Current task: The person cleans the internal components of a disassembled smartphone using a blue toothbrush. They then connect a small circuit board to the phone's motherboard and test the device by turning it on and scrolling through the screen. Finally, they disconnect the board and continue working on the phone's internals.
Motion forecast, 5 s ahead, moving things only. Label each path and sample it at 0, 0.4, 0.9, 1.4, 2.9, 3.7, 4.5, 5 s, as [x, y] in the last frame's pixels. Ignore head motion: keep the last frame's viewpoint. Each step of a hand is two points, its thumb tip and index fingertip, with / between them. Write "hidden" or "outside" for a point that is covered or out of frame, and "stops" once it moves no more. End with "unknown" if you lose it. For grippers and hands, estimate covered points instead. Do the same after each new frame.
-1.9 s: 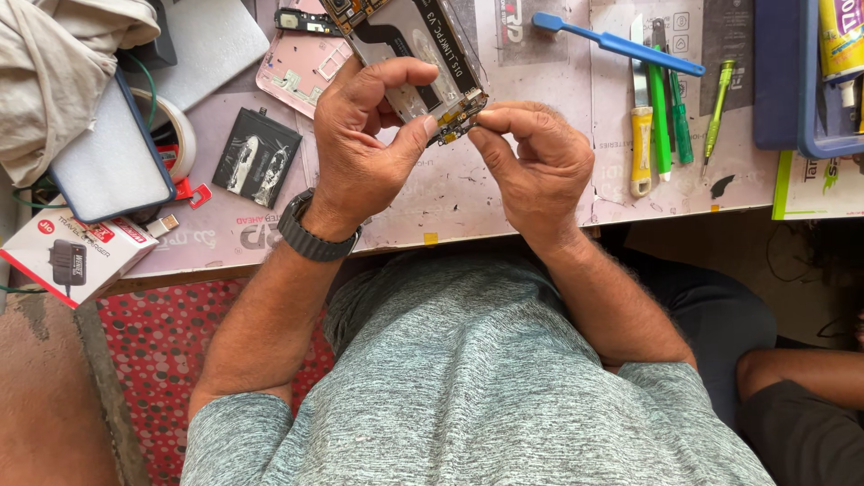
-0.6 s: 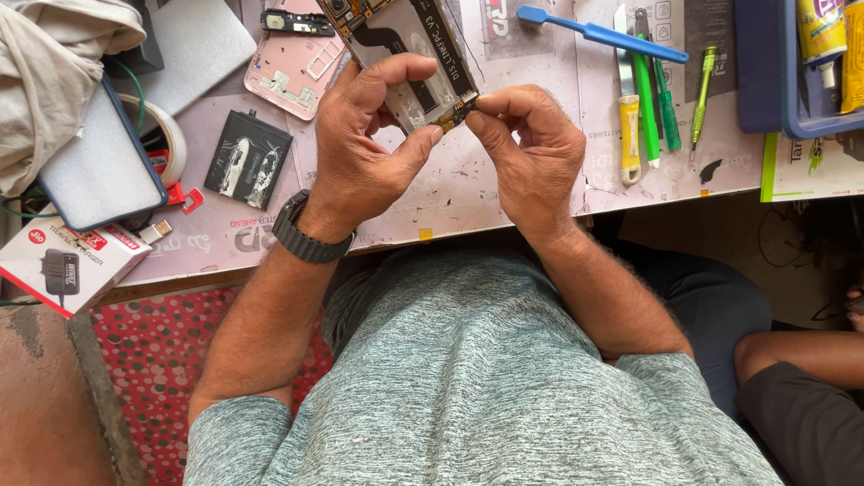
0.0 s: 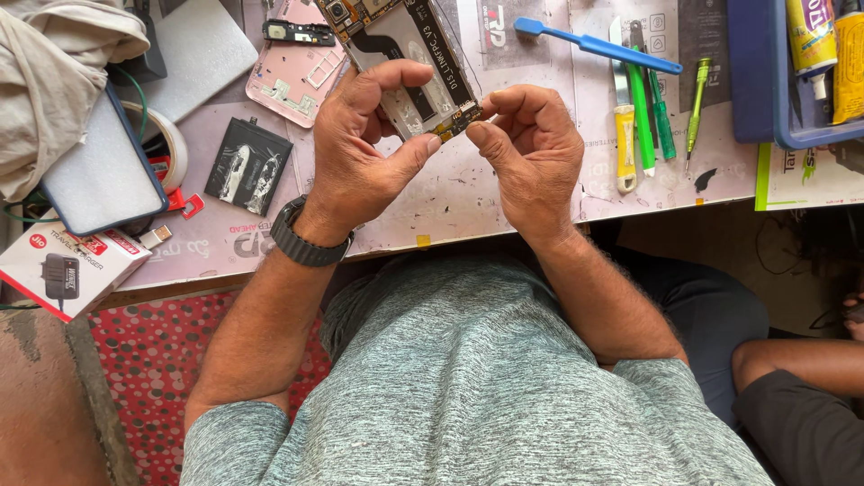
disassembled smartphone: [398, 47] [396, 48] [402, 52] [399, 54] [385, 42] [403, 57] [428, 48] [427, 46]
left hand: [437, 141]/[422, 73] [436, 142]/[424, 74] [427, 136]/[422, 85] [438, 144]/[417, 86] [442, 136]/[413, 74] [443, 148]/[428, 94] [463, 139]/[456, 94] [467, 148]/[461, 93]
right hand: [474, 133]/[496, 102] [480, 127]/[493, 96] [479, 124]/[488, 91] [471, 129]/[479, 96] [465, 120]/[463, 114] [469, 138]/[462, 123] [479, 141]/[476, 123] [478, 132]/[471, 124]

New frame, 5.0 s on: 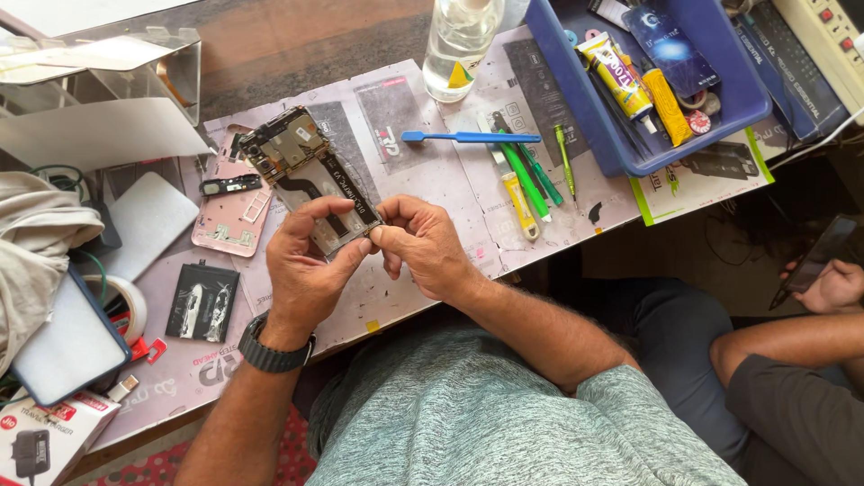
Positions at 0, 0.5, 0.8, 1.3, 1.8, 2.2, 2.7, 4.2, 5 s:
disassembled smartphone: [311, 178] [308, 177] [305, 173] [308, 196] [314, 198] [309, 196] [307, 187] stops
left hand: [367, 243]/[348, 204] [367, 242]/[345, 207] [359, 236]/[337, 202] [355, 247]/[335, 220] [358, 255]/[341, 221] [356, 244]/[337, 217] stops
right hand: [373, 227]/[367, 223] [367, 225]/[361, 221] [369, 233]/[357, 217] [373, 221]/[365, 234] [374, 239]/[371, 242] [368, 240]/[368, 247] [364, 238]/[368, 243] [368, 233]/[358, 236] [368, 235]/[361, 238]

